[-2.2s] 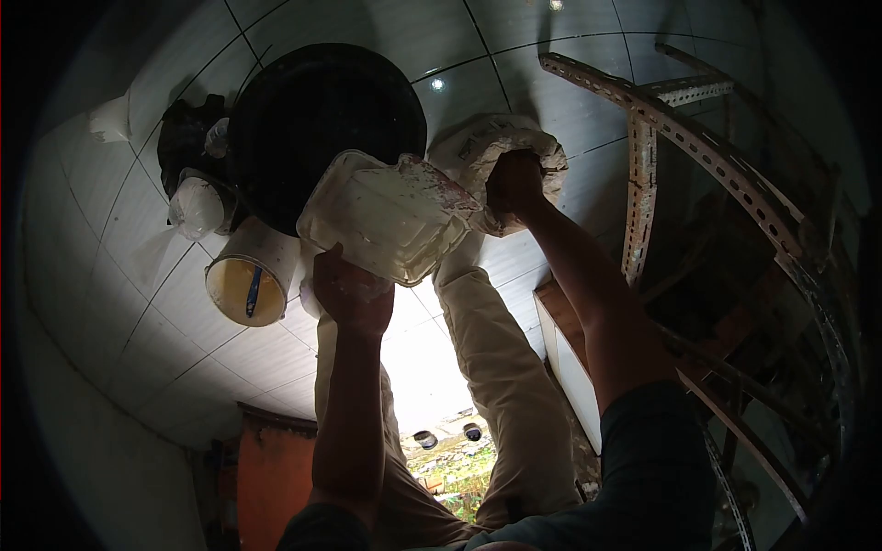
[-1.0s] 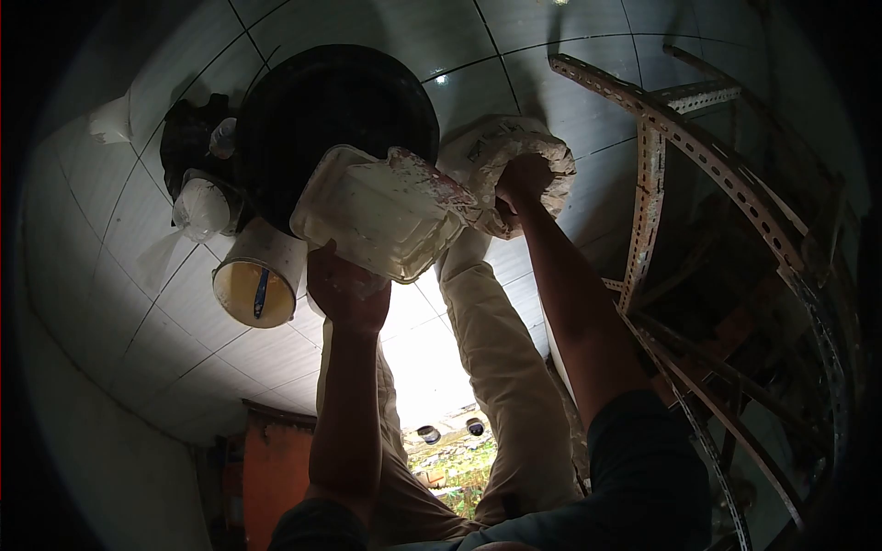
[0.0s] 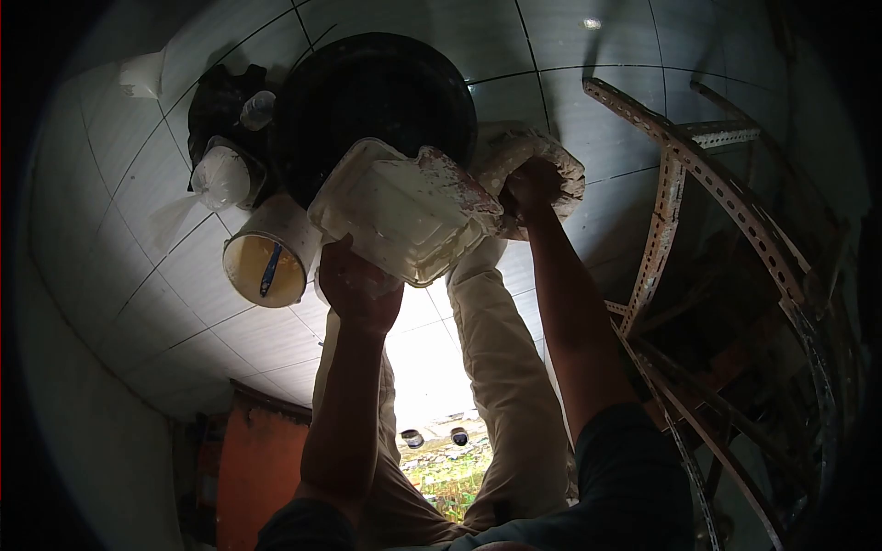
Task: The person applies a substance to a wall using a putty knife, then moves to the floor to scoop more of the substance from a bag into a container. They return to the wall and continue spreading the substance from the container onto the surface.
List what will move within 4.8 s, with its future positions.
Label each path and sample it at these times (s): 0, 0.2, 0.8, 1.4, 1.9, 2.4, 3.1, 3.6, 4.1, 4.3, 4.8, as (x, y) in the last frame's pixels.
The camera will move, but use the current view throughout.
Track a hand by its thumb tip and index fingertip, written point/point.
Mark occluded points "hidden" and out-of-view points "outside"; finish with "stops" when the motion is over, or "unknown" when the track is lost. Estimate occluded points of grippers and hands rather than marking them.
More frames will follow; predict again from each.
rectangular plastic tray: (395, 216) (394, 227) (415, 257) (464, 223) (466, 240) (492, 271) (478, 267) (535, 318) (533, 325) (545, 308) (540, 330)
wide putty knife with red grip: (446, 191) (447, 204) (460, 227) (512, 197) (506, 213) (539, 244) (541, 240) (613, 289) (596, 301) (620, 304) (609, 307)
small powder-coated scoop cup: hidden hidden (523, 189) (545, 214) (590, 253) (572, 300) (534, 304) (625, 320) (620, 346) (572, 330) (605, 368)
left hand: (342, 246)/(360, 259) (338, 252)/(356, 274) (375, 289)/(385, 272) (469, 249)/(437, 225) (420, 263)/(437, 239) (467, 293)/(470, 268) (439, 293)/(456, 297) (492, 313)/(492, 375) (492, 316)/(496, 372) (510, 318)/(523, 338) (501, 332)/(497, 387)
right hand: (509, 176)/(520, 171) (513, 169)/(519, 165) (525, 183)/(528, 170) (547, 209)/(539, 207) (599, 278)/(597, 254) (551, 324)/(593, 294) (503, 332)/(571, 313) (578, 343)/(656, 338) (574, 364)/(657, 357) (538, 349)/(618, 337) (558, 380)/(648, 386)

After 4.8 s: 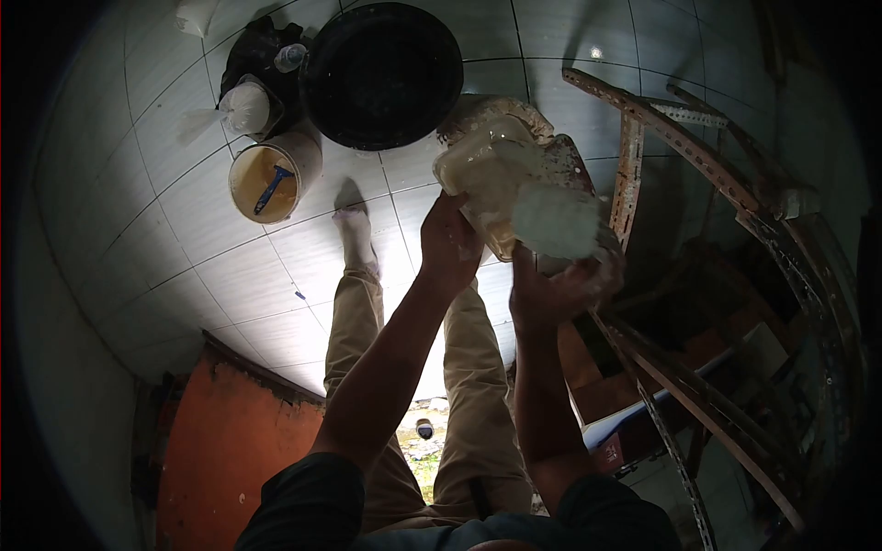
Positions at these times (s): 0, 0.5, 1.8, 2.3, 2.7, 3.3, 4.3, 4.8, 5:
rectangular plastic tray: (493, 183) (484, 166) (443, 199) (437, 179) (414, 164) (415, 150) (426, 138) (420, 143) (417, 143)
wide putty knife with red grip: (551, 164) (534, 152) (497, 174) (462, 154) (431, 140) (446, 128) (459, 121) (456, 125) (452, 123)
small powder-coated scoop cup: (555, 222) (527, 207) (522, 218) (541, 144) hidden hidden hidden hidden hidden
left hand: (460, 187)/(454, 236) (451, 172)/(452, 216) (407, 234)/(423, 233) (396, 195)/(421, 178) (372, 182)/(393, 165) (369, 173)/(389, 176) (377, 155)/(395, 162) (375, 158)/(388, 161) (388, 162)/(390, 164)
right hand: (512, 239)/(601, 242) (496, 219)/(565, 202) (487, 236)/(542, 198) (529, 151)/(551, 134) (490, 127)/(499, 131) (493, 130)/(505, 133) (492, 144)/(496, 140) (487, 141)/(491, 144) (482, 146)/(490, 146)

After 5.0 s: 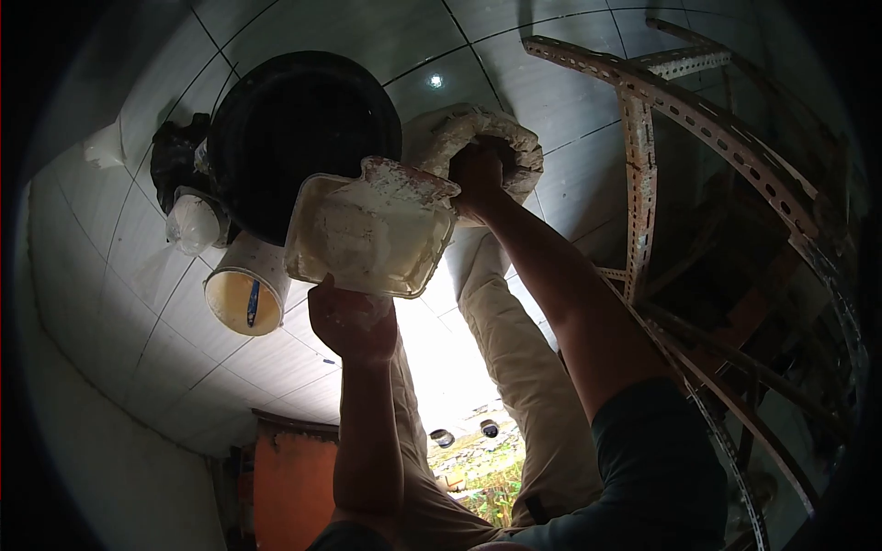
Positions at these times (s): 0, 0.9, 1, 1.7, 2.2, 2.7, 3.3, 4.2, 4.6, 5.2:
rectangular plastic tray: (369, 236) (359, 236) (361, 232) (389, 225) (388, 236) (381, 243) (392, 233) (358, 244) (356, 238) (379, 247)
wide putty knife with red grip: (402, 191) (392, 188) (393, 186) (430, 172) (426, 177) (430, 186) (448, 179) (386, 193) (374, 184) (402, 225)
small powder-coated scoop cup: hidden hidden hidden (492, 169) (534, 190) (449, 260) (457, 280) (545, 197) (485, 165) hidden
left hand: (345, 278)/(349, 274) (314, 280)/(327, 292) (317, 277)/(332, 294) (395, 273)/(371, 262) (351, 277)/(358, 268) (356, 280)/(376, 305) (361, 273)/(377, 318) (331, 282)/(349, 321) (322, 282)/(334, 275) (322, 279)/(352, 248)
right hand: (456, 175)/(465, 170) (459, 171)/(465, 166) (463, 164)/(469, 158) (479, 178)/(496, 171) (547, 202)/(552, 171) (442, 291)/(484, 236) (438, 293)/(481, 281) (525, 212)/(584, 188) (460, 178)/(497, 140) (421, 238)/(432, 208)

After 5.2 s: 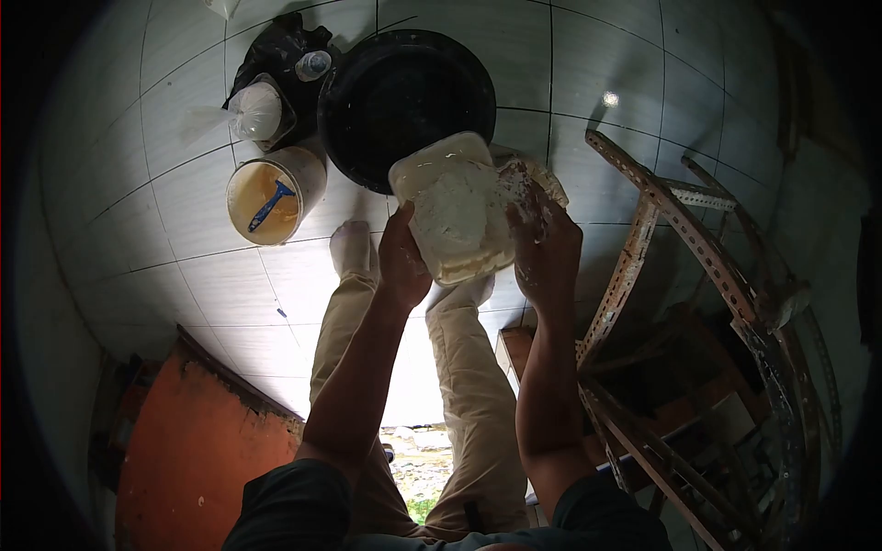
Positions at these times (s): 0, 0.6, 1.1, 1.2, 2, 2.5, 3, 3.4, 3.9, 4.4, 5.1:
rectangular plastic tray: (453, 208) (421, 224) (379, 291) (391, 330) hidden hidden hidden hidden hidden hidden hidden
wide putty knife with red grip: (502, 194) (469, 241) (472, 339) (522, 508) hidden hidden hidden hidden hidden hidden hidden
left hand: (398, 205)/(426, 199) (349, 221)/(414, 204) (293, 285)/(364, 254) (291, 329)/(361, 301) unknown
right hand: (515, 207)/(523, 196) (481, 266)/(489, 268) (495, 397)/(515, 380) (502, 549)/(535, 526) unknown

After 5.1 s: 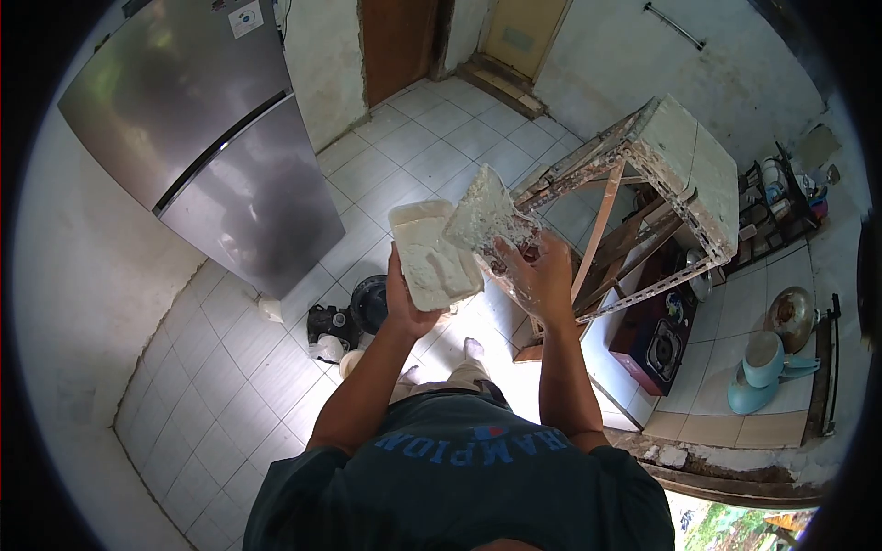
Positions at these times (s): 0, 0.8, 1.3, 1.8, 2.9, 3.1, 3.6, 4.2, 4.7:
rectangular plastic tray: (436, 255) (423, 251) (421, 243) (413, 239) (427, 252) (409, 244) (406, 244) (398, 244) (391, 238)
wide putty knife with red grip: (491, 218) (481, 211) (434, 232) (440, 232) (420, 223) (426, 243) (431, 234) (418, 240) (404, 241)
left hand: (396, 245)/(438, 233) (384, 241)/(422, 229) (384, 232)/(424, 219) (373, 231)/(414, 216) (392, 242)/(431, 228) (372, 239)/(411, 223) (366, 240)/(405, 222) (363, 238)/(403, 219) (355, 233)/(394, 214)
right hand: (501, 242)/(508, 237) (492, 235)/(498, 228) (454, 250)/(462, 246) (457, 244)/(477, 248) (437, 234)/(450, 235) (448, 254)/(458, 252) (454, 246)/(460, 240) (440, 248)/(452, 252) (427, 255)/(435, 250)

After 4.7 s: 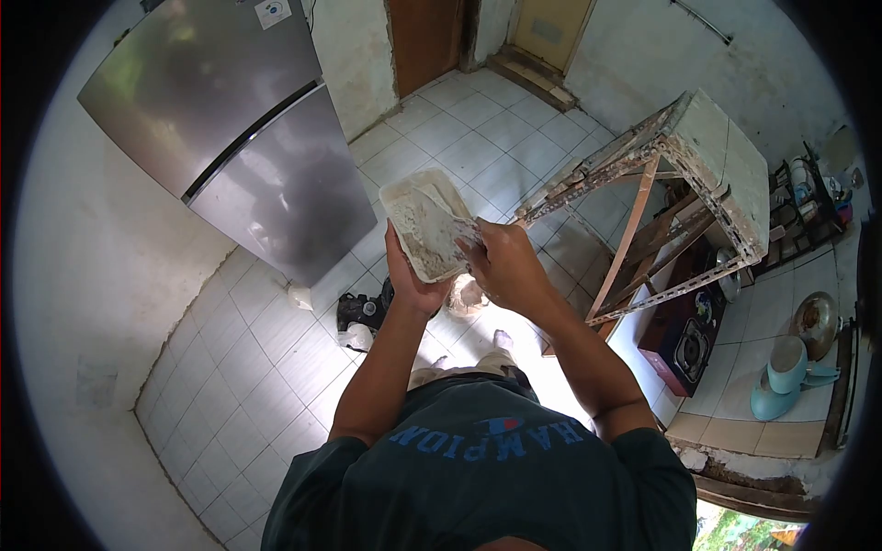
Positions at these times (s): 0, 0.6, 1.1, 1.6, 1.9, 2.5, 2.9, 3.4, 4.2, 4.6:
rectangular plastic tray: (430, 226) (429, 226) (418, 228) (346, 270) (308, 316) (351, 363) (363, 373) (359, 371) (358, 355) (355, 340)
wide putty knife with red grip: (445, 229) (427, 208) (429, 185) (347, 233) (302, 290) (341, 354) (358, 363) (354, 358) (354, 340) (350, 326)
clear plastic cup: (369, 307) (369, 307) (369, 307) (369, 307) (369, 307) (369, 307) (364, 315) (361, 323) (400, 315) (374, 314)
left hand: (394, 220)/(434, 201) (395, 218)/(435, 199) (374, 222)/(417, 203) (306, 275)/(339, 251) (281, 333)/(299, 306) (340, 379)/(345, 363) (353, 388)/(359, 376) (344, 386)/(354, 375) (344, 366)/(354, 355) (344, 350)/(353, 339)
right hand: (468, 243)/(476, 238) (446, 221)/(459, 224) (449, 195)/(458, 191) (359, 230)/(360, 221) (351, 243)/(356, 245) (371, 308)/(370, 305) (360, 311)/(355, 306) (360, 321)/(360, 313) (400, 316)/(402, 305) (369, 317)/(373, 306)

